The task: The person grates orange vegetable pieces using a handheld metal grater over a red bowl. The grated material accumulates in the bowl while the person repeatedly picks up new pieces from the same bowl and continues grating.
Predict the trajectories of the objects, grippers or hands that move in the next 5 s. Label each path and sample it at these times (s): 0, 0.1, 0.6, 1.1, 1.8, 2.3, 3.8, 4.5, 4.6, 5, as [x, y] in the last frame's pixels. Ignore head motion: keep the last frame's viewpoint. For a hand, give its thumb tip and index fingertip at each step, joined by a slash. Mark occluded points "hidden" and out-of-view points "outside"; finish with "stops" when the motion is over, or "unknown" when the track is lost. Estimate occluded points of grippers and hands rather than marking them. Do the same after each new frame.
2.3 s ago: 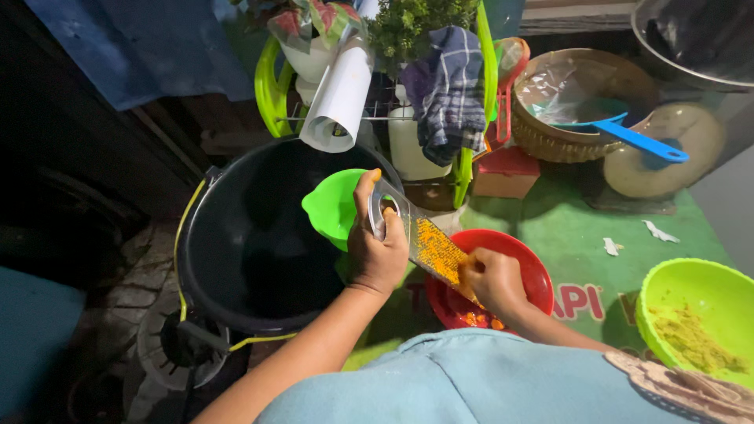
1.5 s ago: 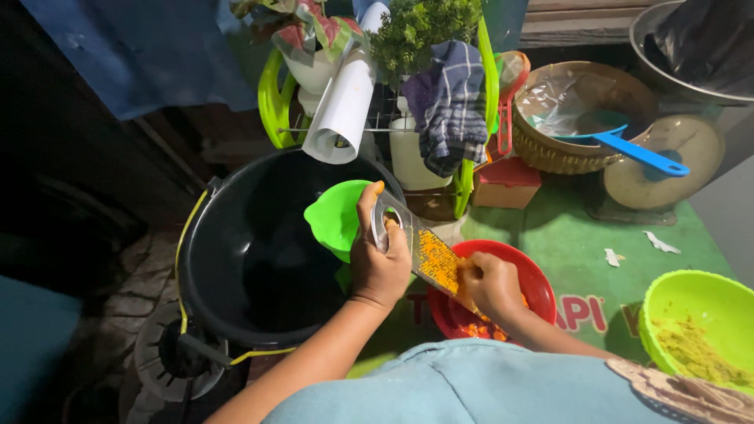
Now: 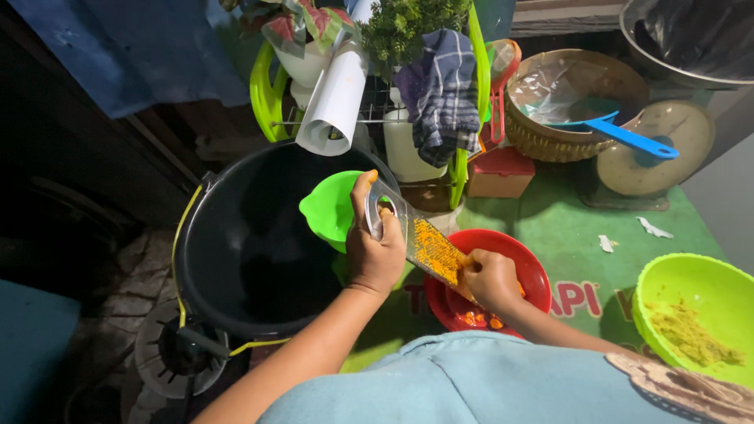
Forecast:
orange turmeric piece: [464, 261] [460, 258] [455, 255] [461, 259] [462, 258] [465, 258] [460, 255] [435, 244] [451, 249] [436, 242]
right hand: [459, 264]/[460, 260] [458, 263]/[459, 261] [455, 258]/[453, 253] [462, 267]/[460, 267] [459, 260]/[459, 258] [460, 258]/[460, 258] [459, 258]/[458, 253] [443, 252]/[440, 245] [450, 254]/[449, 249] [442, 254]/[438, 246]

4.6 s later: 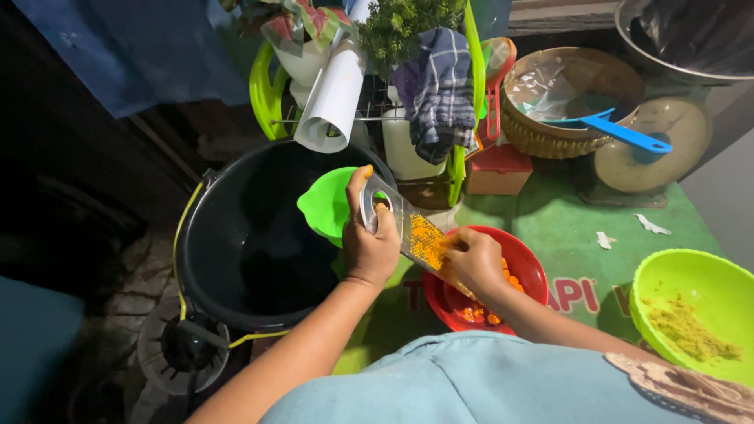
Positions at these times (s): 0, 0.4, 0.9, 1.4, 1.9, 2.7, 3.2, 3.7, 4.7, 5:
orange turmeric piece: [448, 243] [432, 236] [437, 236] [438, 235] [443, 243] [457, 252] [456, 250] [454, 247] [447, 241] [453, 245]

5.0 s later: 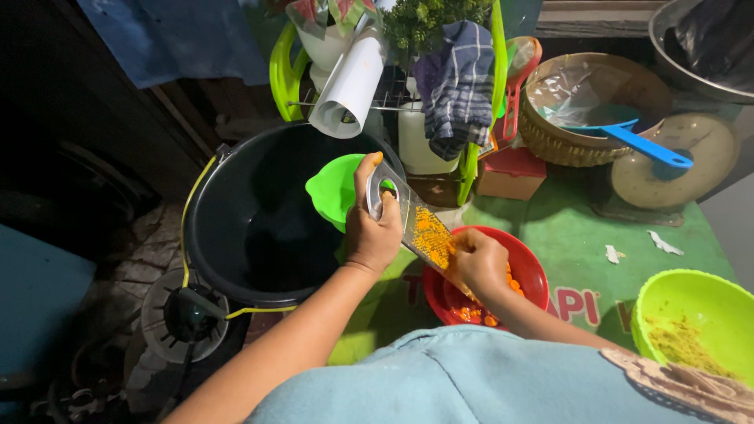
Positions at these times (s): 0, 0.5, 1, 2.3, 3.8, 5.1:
orange turmeric piece: [454, 244] [457, 244] [461, 249] [441, 240] [442, 237] [441, 231]

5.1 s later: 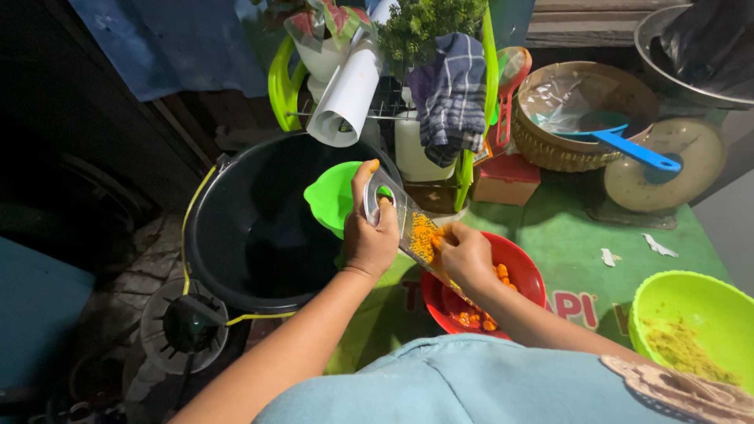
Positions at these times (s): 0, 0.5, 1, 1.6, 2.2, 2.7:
orange turmeric piece: [437, 239] [434, 237] [434, 237] [444, 248] [450, 252] [452, 251]

